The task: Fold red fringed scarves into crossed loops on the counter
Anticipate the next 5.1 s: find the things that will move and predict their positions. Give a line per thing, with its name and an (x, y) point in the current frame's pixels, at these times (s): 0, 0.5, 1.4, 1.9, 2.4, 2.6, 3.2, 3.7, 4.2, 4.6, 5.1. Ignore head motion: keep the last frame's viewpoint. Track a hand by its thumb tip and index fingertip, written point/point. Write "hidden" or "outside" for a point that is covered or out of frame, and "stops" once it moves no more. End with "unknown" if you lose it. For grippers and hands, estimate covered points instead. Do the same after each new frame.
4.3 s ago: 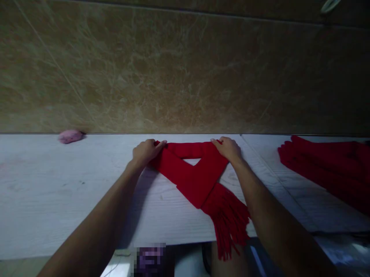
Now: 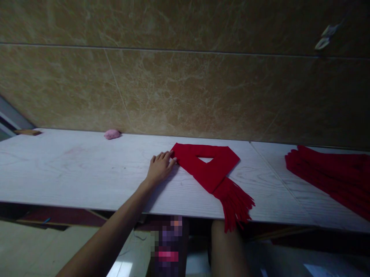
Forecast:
stack of folded red scarves: (338, 177) (338, 177) (338, 177) (338, 177) (338, 177) (338, 177) (338, 177) (338, 177) outside (369, 188) (341, 178)
left hand: (175, 159)/(173, 152) (188, 145)/(186, 140) (194, 150)/(192, 145) (193, 150)/(192, 145) (193, 150)/(192, 144) (192, 150)/(192, 145) (187, 152)/(192, 151) (191, 149)/(190, 145) stops

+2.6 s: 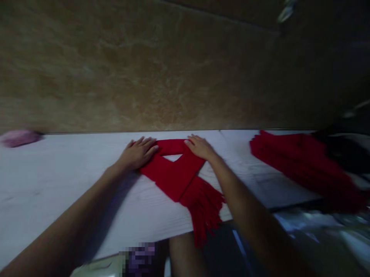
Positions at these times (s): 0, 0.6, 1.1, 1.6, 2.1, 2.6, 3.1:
stack of folded red scarves: (304, 164) (304, 164) (304, 164) (309, 160) (304, 160) (288, 156) hidden
right hand: (184, 142)/(184, 137) (278, 164)/(269, 159) (251, 142)/(259, 130) (248, 125)/(250, 126) (245, 128)/(250, 127) (229, 134)/(225, 133) unknown

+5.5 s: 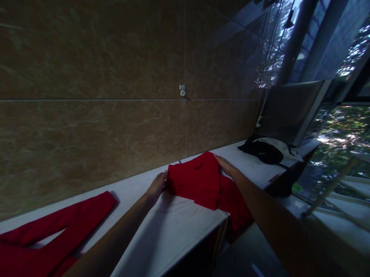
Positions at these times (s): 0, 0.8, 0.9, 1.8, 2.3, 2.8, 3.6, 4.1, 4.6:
stack of folded red scarves: (203, 183) (164, 206) (165, 204) (170, 196) (171, 197) (170, 201) stops
left hand: (170, 170)/(170, 174) (135, 168)/(135, 168) (146, 164)/(148, 164) (190, 160)/(188, 160) (198, 178)/(193, 172) (200, 161)/(193, 158) (111, 244)/(120, 225) (147, 231)/(155, 224) (127, 241)/(136, 231)
right hand: (211, 154)/(209, 157) (196, 167)/(194, 170) (197, 167)/(194, 170) (195, 167)/(192, 167) (196, 166)/(192, 167) (195, 167)/(192, 168) (197, 166)/(196, 169) (175, 200)/(182, 202) (171, 204)/(181, 204)

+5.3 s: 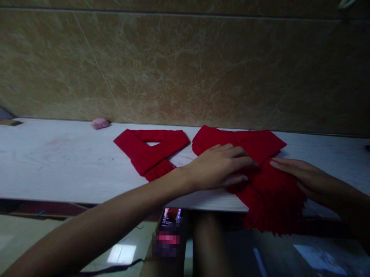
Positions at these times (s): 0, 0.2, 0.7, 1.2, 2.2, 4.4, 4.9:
stack of folded red scarves: (251, 158) (251, 159) (245, 165) (246, 167) (245, 169) (231, 165) (231, 165)
left hand: (245, 179)/(255, 169) (248, 180)/(258, 172) (241, 161)/(233, 149) (252, 151)/(236, 149) (250, 149)/(254, 142) (128, 131)/(123, 136) (127, 131)/(123, 132)
right hand: (265, 168)/(270, 166) (267, 170)/(273, 170) (259, 174)/(262, 174) (257, 171)/(256, 167) (274, 187)/(269, 181) (182, 144)/(190, 141) (176, 138)/(185, 140)

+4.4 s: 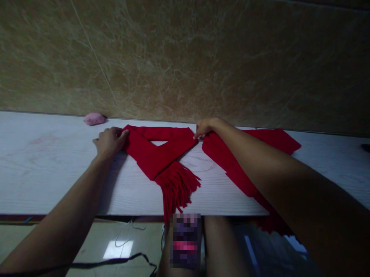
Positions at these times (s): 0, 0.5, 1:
right hand: (191, 143)/(199, 139) (184, 136)/(192, 138) unknown

